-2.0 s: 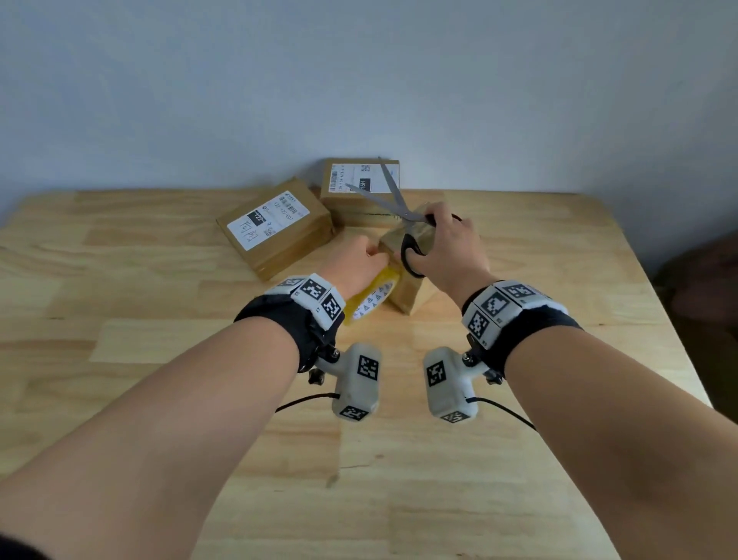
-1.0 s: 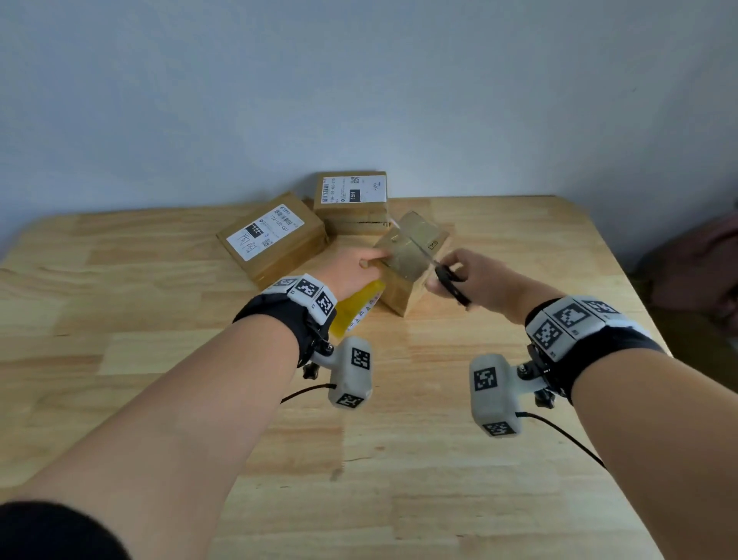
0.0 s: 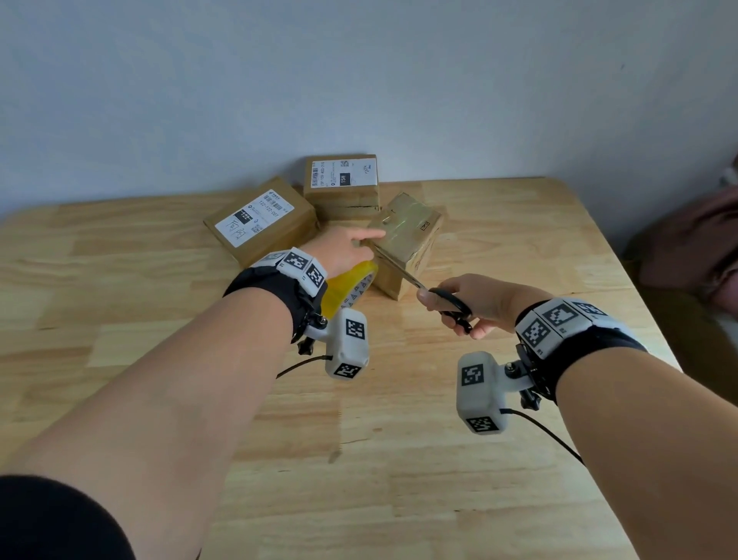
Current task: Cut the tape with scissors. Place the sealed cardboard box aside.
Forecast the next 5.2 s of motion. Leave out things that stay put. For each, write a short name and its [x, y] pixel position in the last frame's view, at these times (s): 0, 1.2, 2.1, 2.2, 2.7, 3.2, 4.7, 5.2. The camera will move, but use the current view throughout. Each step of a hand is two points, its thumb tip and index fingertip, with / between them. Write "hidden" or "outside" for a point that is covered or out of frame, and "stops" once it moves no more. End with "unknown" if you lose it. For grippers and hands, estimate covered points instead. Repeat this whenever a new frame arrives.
black-handled scissors: [422, 289] [407, 273] [416, 294] [418, 308] [424, 353] [424, 362] stops
yellow tape roll: [351, 288] [353, 288] [344, 281] [344, 284] [341, 337] [342, 372] [316, 340] [274, 357]
left hand: [371, 252]/[388, 232] [369, 247]/[367, 254] [367, 259]/[360, 265] [368, 259]/[360, 266] [367, 305]/[360, 306] [369, 320]/[373, 326] [332, 326]/[323, 323] [315, 364]/[306, 339]
right hand: [411, 288]/[424, 309] [397, 279]/[420, 297] [410, 321]/[435, 309] [418, 338]/[437, 313] [439, 377]/[440, 355] [368, 337]/[364, 327] [344, 322]/[341, 323] [337, 356]/[337, 360]

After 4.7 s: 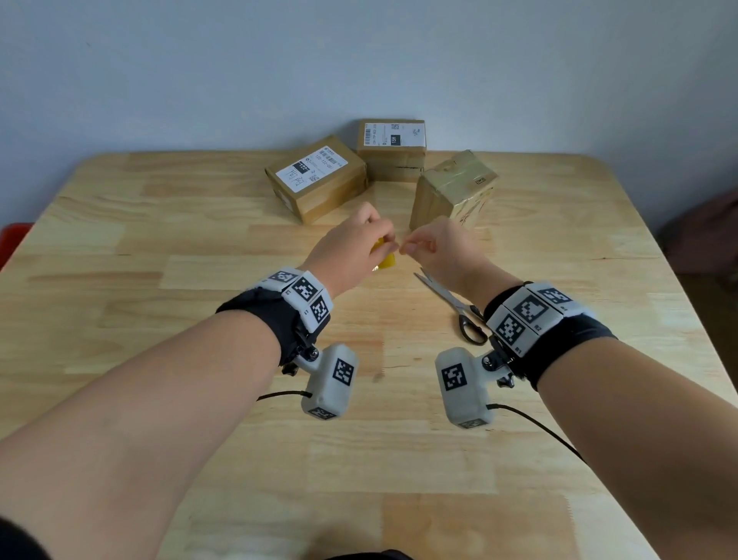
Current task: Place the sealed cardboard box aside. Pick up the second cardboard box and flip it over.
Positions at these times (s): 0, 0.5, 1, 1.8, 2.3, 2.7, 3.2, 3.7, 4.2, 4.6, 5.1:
yellow tape roll: [382, 255] [335, 280] [336, 296] stops
taped cardboard box with 070 label: [454, 193] [454, 193] [454, 193] [473, 195] [494, 207] [487, 163] [494, 162] stops
cardboard box with 15H label: [391, 148] [391, 148] [391, 148] [391, 148] [391, 148] [391, 148] [391, 148] [394, 149] [418, 158] [435, 214] [407, 262]
left hand: [396, 245]/[386, 245] [369, 290]/[361, 268] [367, 326]/[353, 307] [466, 226]/[451, 175] [465, 199]/[460, 178] [466, 168]/[463, 164] [407, 145]/[406, 142] [369, 153]/[357, 162] [389, 145]/[373, 159] [390, 181]/[398, 216] [392, 215]/[367, 241]
right hand: [405, 245]/[400, 248] [389, 285]/[387, 290] [407, 286]/[406, 279] [489, 161]/[498, 169] [525, 176]/[544, 177] [501, 161]/[520, 147] [442, 140]/[442, 130] [405, 149]/[418, 166] [428, 158]/[433, 173] [452, 226]/[463, 221] [438, 306]/[461, 230]

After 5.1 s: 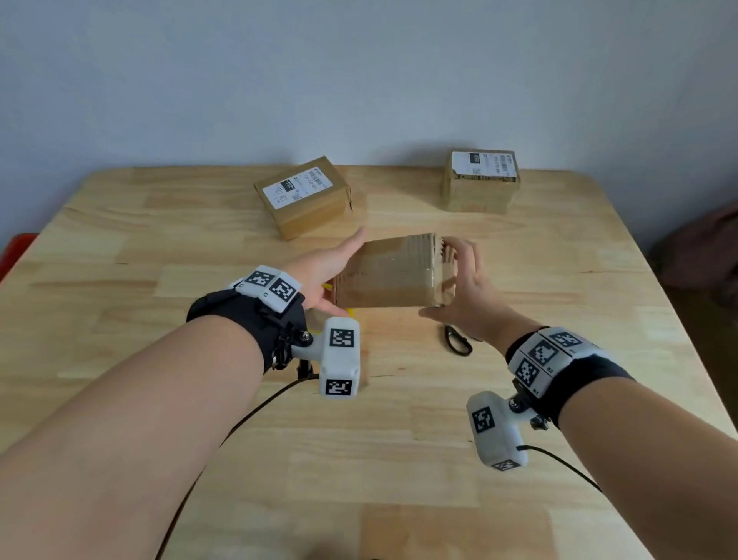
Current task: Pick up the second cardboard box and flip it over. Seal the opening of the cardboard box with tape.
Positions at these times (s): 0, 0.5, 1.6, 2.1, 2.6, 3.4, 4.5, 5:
black-handled scissors: [457, 338] [445, 319] [476, 307] stops
yellow tape roll: [340, 303] [340, 303] [340, 303] [340, 303] [340, 303] [340, 303] [325, 307] [346, 296]
cardboard box with 15H label: [390, 271] [388, 287] [409, 268] [408, 267] [409, 268] [411, 261] [411, 254] [411, 254]
left hand: [371, 225]/[351, 251] [373, 265]/[349, 257] [403, 283]/[406, 257] [420, 287]/[424, 277] [423, 283]/[422, 279] [392, 268]/[390, 250] [343, 338]/[330, 324] [340, 291]/[338, 303]
right hand: [418, 315]/[441, 241] [437, 339]/[437, 293] [429, 289]/[435, 273] [427, 289]/[432, 278] [439, 278]/[441, 270] [418, 275]/[446, 252] [409, 280]/[406, 273] [370, 290]/[376, 278]

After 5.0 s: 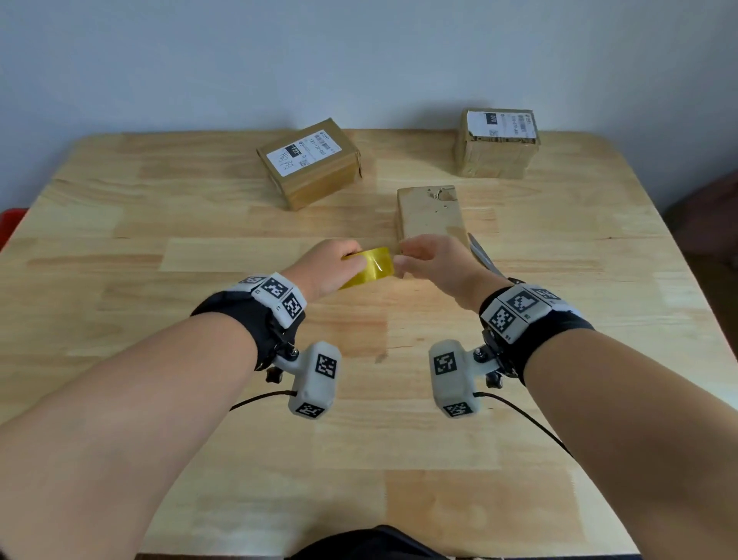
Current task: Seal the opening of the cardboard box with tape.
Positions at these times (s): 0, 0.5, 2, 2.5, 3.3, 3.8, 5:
yellow tape roll: [367, 267] [375, 250] [394, 251] [395, 253] [381, 253] [374, 253] [372, 259]
left hand: [360, 261]/[359, 273] [380, 221]/[371, 243] [406, 227]/[375, 245] [407, 232]/[375, 250] [395, 229]/[373, 240] [388, 233]/[365, 245] [391, 233]/[380, 244]
right hand: [392, 259]/[396, 248] [418, 229]/[421, 237] [452, 230]/[459, 241] [451, 234]/[472, 221] [421, 232]/[426, 212] [410, 232]/[423, 204] [417, 234]/[426, 203]

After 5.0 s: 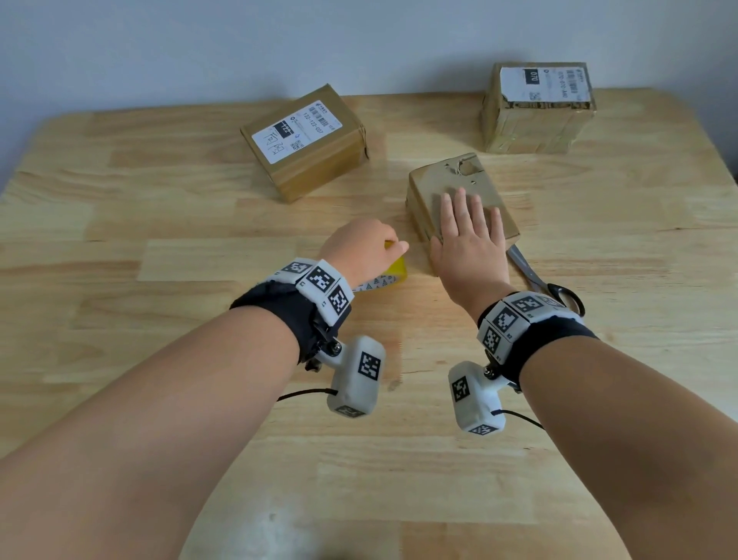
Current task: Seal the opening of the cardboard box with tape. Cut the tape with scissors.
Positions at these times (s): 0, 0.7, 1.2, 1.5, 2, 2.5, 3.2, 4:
black-handled scissors: [536, 283] [542, 287] [556, 297] [544, 235] [444, 204] [476, 207] [472, 322] [456, 305]
yellow tape roll: [382, 274] [384, 285] [384, 284] [385, 283] [389, 283] [389, 291] [389, 301] [387, 301]
left hand: [405, 237]/[391, 248] [405, 243]/[399, 253] [398, 244]/[400, 254] [413, 243]/[409, 245] [413, 251]/[398, 258] [417, 252]/[402, 260] [413, 259]/[403, 264] [410, 264]/[405, 271]
right hand: [436, 235]/[447, 195] [546, 310]/[554, 301] [543, 322]/[561, 306] [521, 261]/[537, 235] [444, 234]/[461, 201] [453, 245]/[478, 217] [451, 318]/[461, 330] [438, 317]/[455, 323]

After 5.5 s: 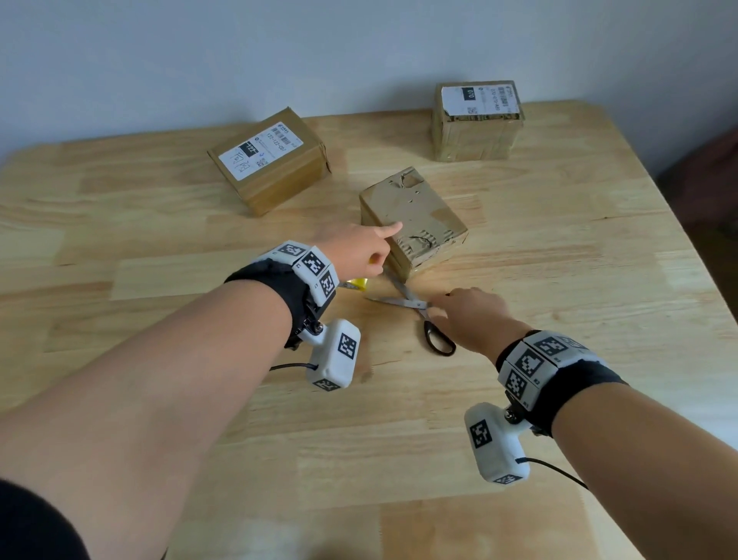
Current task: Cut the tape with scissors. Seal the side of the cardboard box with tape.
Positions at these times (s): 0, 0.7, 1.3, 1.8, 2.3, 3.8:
yellow tape roll: [355, 283] [353, 275] [359, 273] [362, 258] [415, 252] [470, 262]
cardboard box with 15H label: [413, 222] [411, 216] [405, 218] [410, 198] stops
left hand: [380, 262]/[366, 269] [370, 258]/[357, 265] [374, 256]/[359, 263] [366, 215]/[363, 220] [406, 195]/[398, 201] [410, 205]/[399, 213]
right hand: [434, 307]/[432, 305] [384, 256]/[409, 219] [415, 231]/[424, 205] [396, 215]/[399, 219] [409, 205]/[411, 202] [438, 213]/[450, 238]

